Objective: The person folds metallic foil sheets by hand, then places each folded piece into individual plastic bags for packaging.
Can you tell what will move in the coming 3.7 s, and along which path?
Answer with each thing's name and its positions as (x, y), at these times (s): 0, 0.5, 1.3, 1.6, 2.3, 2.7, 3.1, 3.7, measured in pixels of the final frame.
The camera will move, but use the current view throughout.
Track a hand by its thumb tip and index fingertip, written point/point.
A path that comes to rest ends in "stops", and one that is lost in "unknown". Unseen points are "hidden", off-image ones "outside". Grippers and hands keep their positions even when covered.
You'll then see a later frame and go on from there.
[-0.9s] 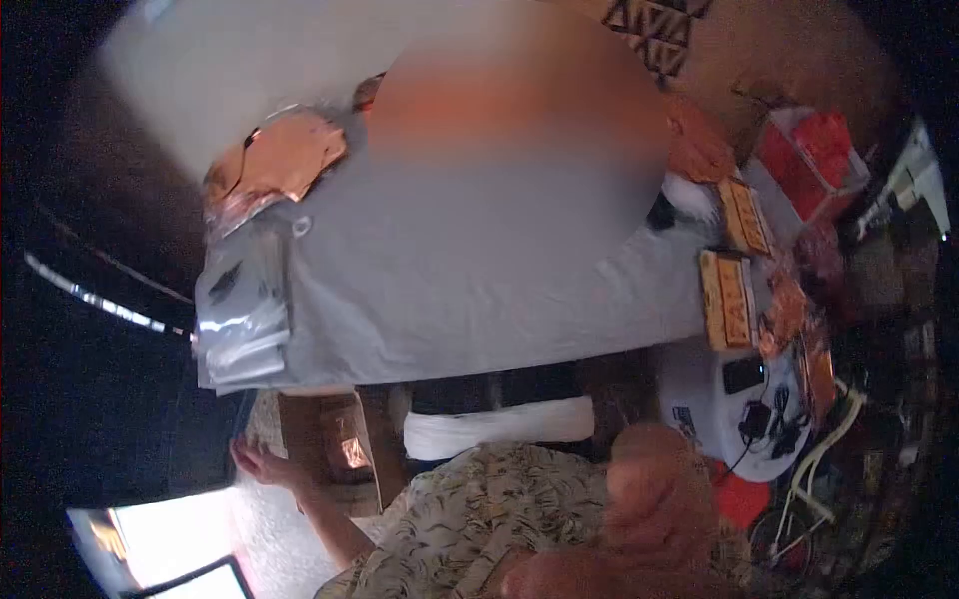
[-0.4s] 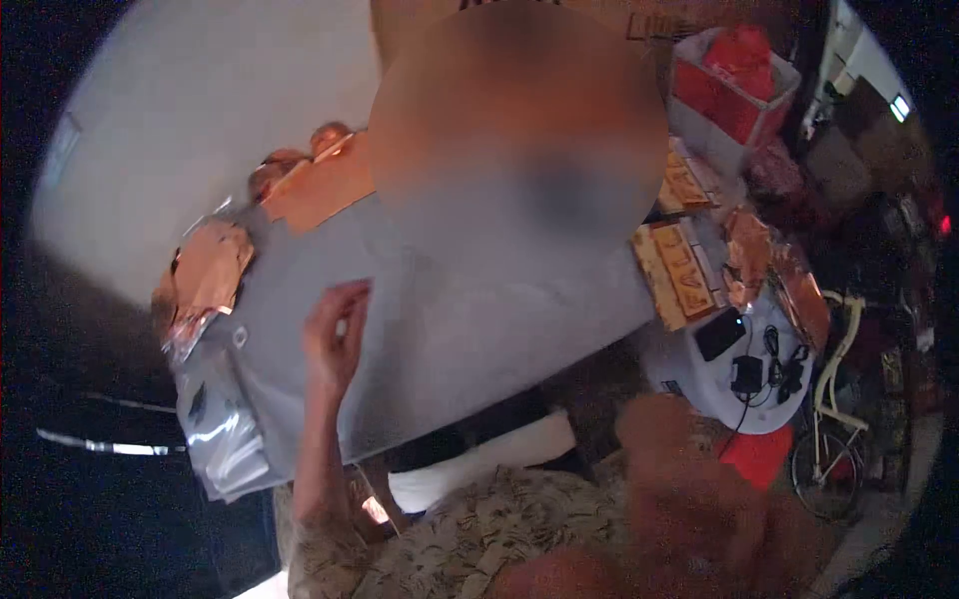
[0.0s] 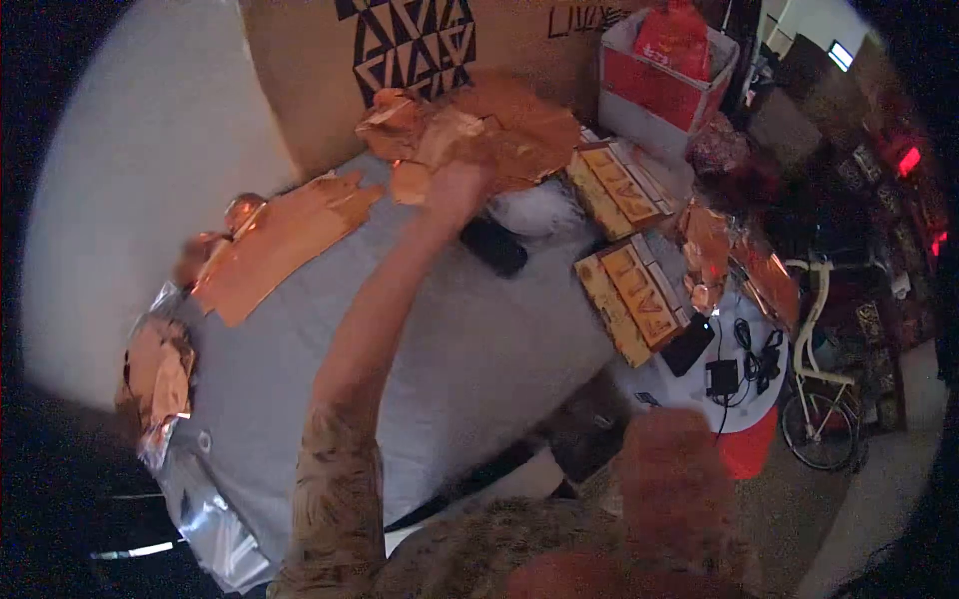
copper foil letter balloon sheet: (502, 127) (513, 125) (518, 124) (515, 119) (498, 118) (487, 101) (424, 63) (162, 143)
left hand: (486, 175)/(489, 173) (528, 176)/(513, 165) (529, 170)/(509, 161) (497, 149)/(486, 146) (494, 134)/(485, 136) (477, 107)/(471, 113) (382, 35)/(380, 37) (101, 167)/(112, 148)
right hand: (645, 442)/(634, 432) (608, 171)/(602, 166) (554, 137)/(552, 138) (558, 128)/(557, 130) (549, 125)/(548, 125) (527, 143)/(534, 131) (455, 156)/(457, 128) (442, 149)/(434, 123)

